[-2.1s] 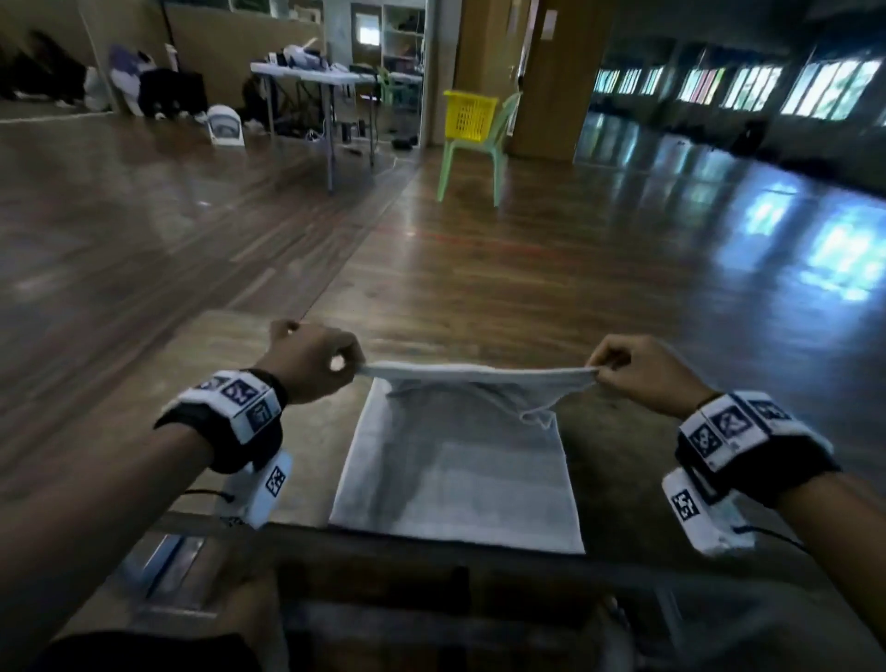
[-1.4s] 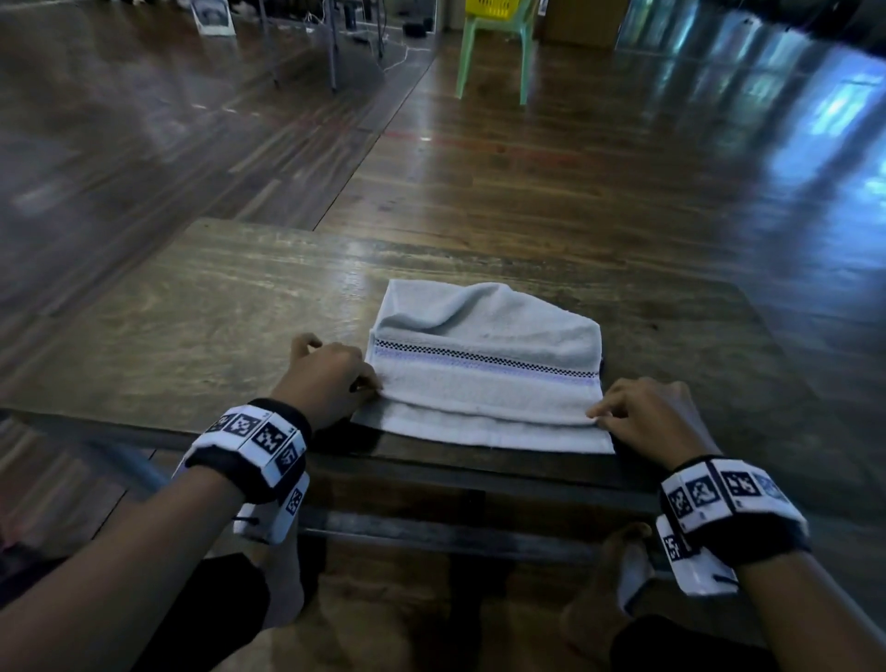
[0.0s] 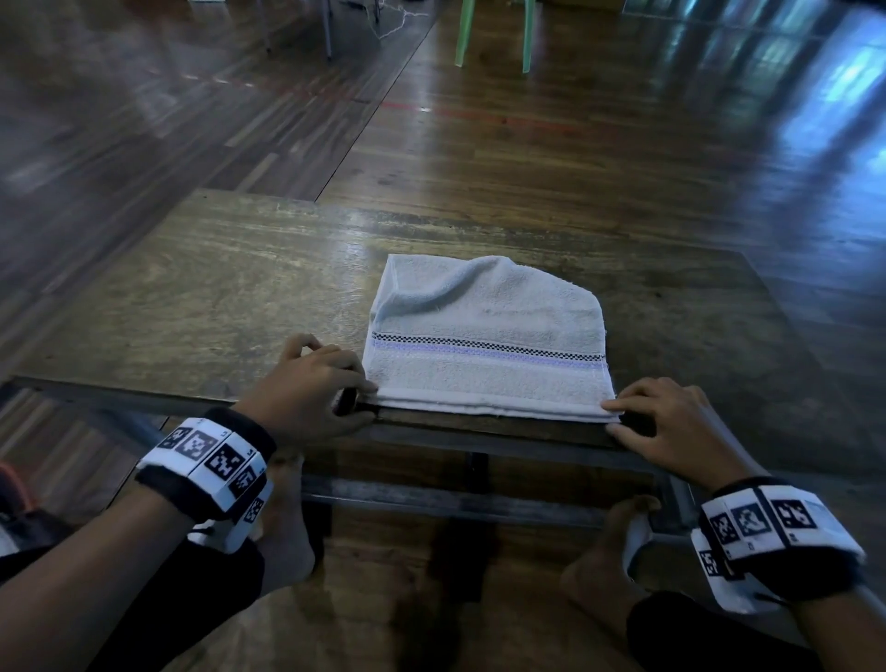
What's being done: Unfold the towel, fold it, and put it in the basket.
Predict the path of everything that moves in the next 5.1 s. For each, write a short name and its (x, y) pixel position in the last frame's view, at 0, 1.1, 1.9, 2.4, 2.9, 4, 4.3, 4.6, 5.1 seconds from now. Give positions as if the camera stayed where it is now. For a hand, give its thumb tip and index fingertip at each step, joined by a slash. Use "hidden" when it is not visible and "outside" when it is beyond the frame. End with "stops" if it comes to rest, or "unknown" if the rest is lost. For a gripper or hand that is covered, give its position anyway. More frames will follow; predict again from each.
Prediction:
white towel with checkered stripe: (487, 341) (587, 450) (699, 498) (511, 415) (489, 371) (488, 364) (489, 365) (484, 371) (498, 391)
left hand: (370, 415)/(373, 396) (304, 311)/(309, 292) (251, 345)/(303, 334) (337, 215)/(330, 219) (356, 316)/(357, 312) (360, 377)/(366, 371) (357, 393)/(371, 373) (345, 432)/(360, 399) (362, 395)/(356, 377)
right hand: (607, 432)/(602, 406) outside outside (732, 260)/(733, 261) (631, 343)/(625, 337) (622, 431)/(610, 416) (620, 442)/(606, 411) (617, 468)/(607, 427) (663, 412)/(650, 394)

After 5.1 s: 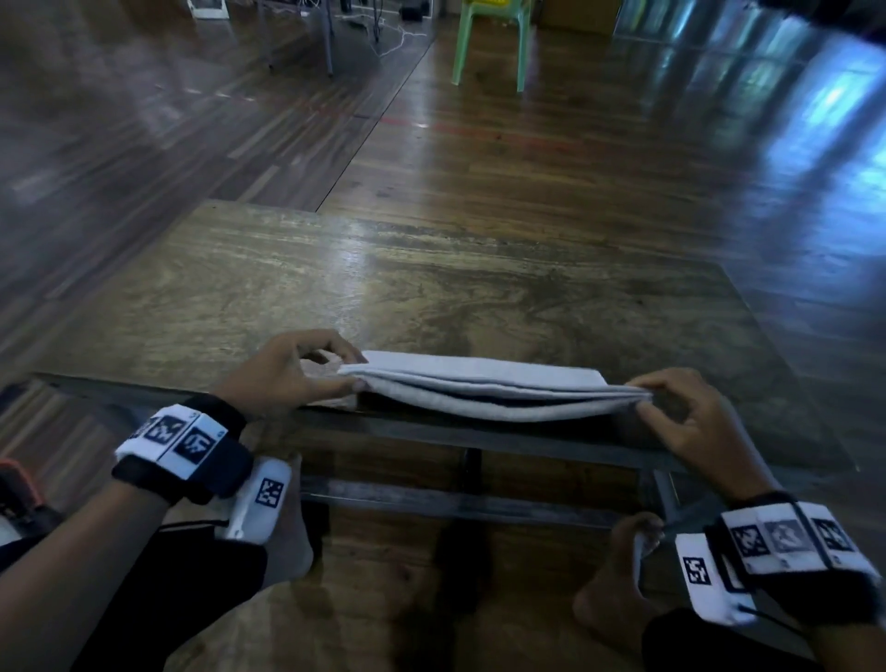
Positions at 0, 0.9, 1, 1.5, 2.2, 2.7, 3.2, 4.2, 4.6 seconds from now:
white towel with checkered stripe: (487, 385) (495, 413) (503, 415) (505, 416) (506, 413) (506, 408) (510, 399) (451, 365) (452, 366)
left hand: (364, 387)/(358, 372) (374, 338)/(374, 341) (374, 335)/(377, 338) (446, 364)/(447, 360) (419, 344)/(422, 348) (511, 404)/(503, 378) (458, 368)/(453, 330) (509, 439)/(504, 393) (498, 486)/(533, 431)
right hand: (636, 405)/(625, 389) (608, 364)/(593, 366) (612, 370)/(598, 363) (554, 372)/(554, 368) (597, 364)/(594, 366) (532, 392)/(527, 368) (588, 384)/(601, 355) (572, 375)/(569, 360) (567, 380)/(570, 375)

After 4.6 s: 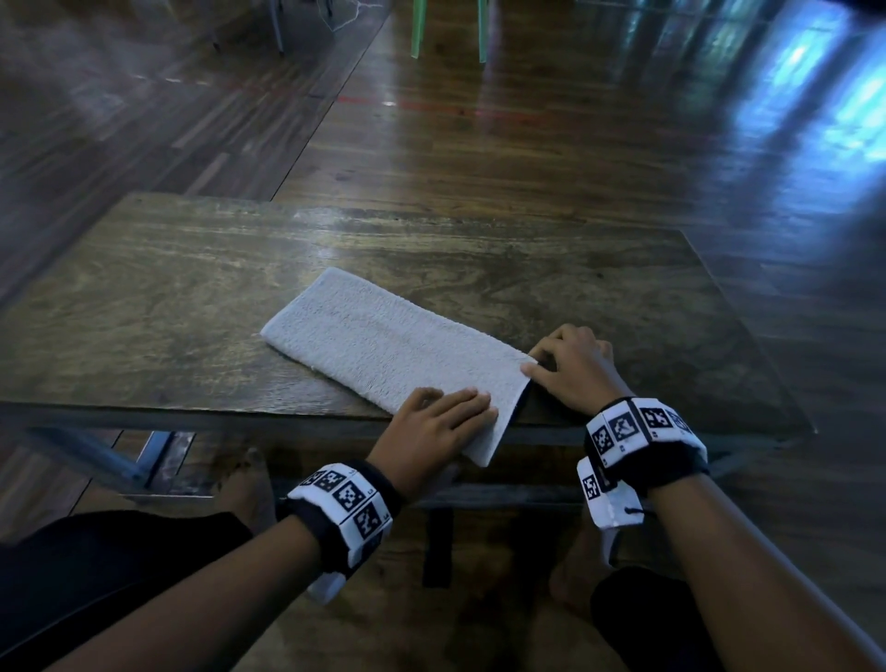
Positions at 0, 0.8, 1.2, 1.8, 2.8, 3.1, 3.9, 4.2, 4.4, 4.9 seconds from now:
white towel with checkered stripe: (401, 356) (449, 371) (462, 367) (446, 357) (428, 390) (428, 390) (429, 384) (430, 378) (431, 381) (422, 383)
left hand: (455, 479)/(488, 419) (526, 467)/(515, 453) (476, 383)/(450, 388) (378, 324)/(363, 339) (389, 334)/(397, 334) (387, 334)/(393, 336) (378, 324)/(376, 323) (417, 356)/(411, 330) (414, 363)/(398, 324) (370, 361)/(351, 363)
right hand: (522, 362)/(528, 357) (575, 361)/(570, 352) (574, 339)/(554, 314) (451, 280)/(451, 289) (460, 335)/(462, 327) (459, 333)/(462, 330) (456, 320)/(453, 324) (440, 352)/(448, 325) (441, 358)/(456, 321) (466, 358)/(480, 354)

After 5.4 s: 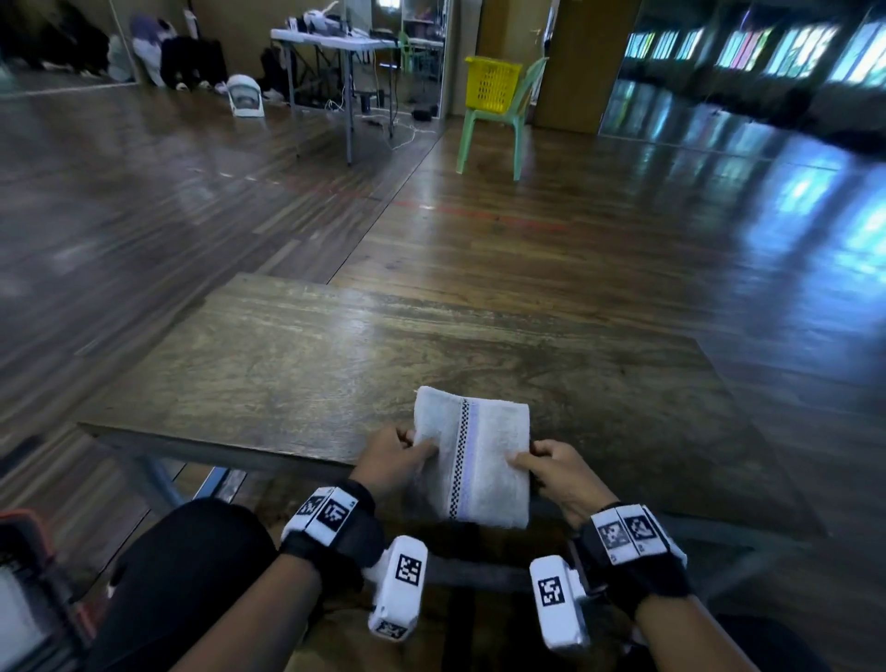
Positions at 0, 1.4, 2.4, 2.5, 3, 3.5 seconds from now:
white towel with checkered stripe: (472, 456) outside outside outside outside outside
right hand: (509, 458)/(512, 456) outside outside outside outside outside

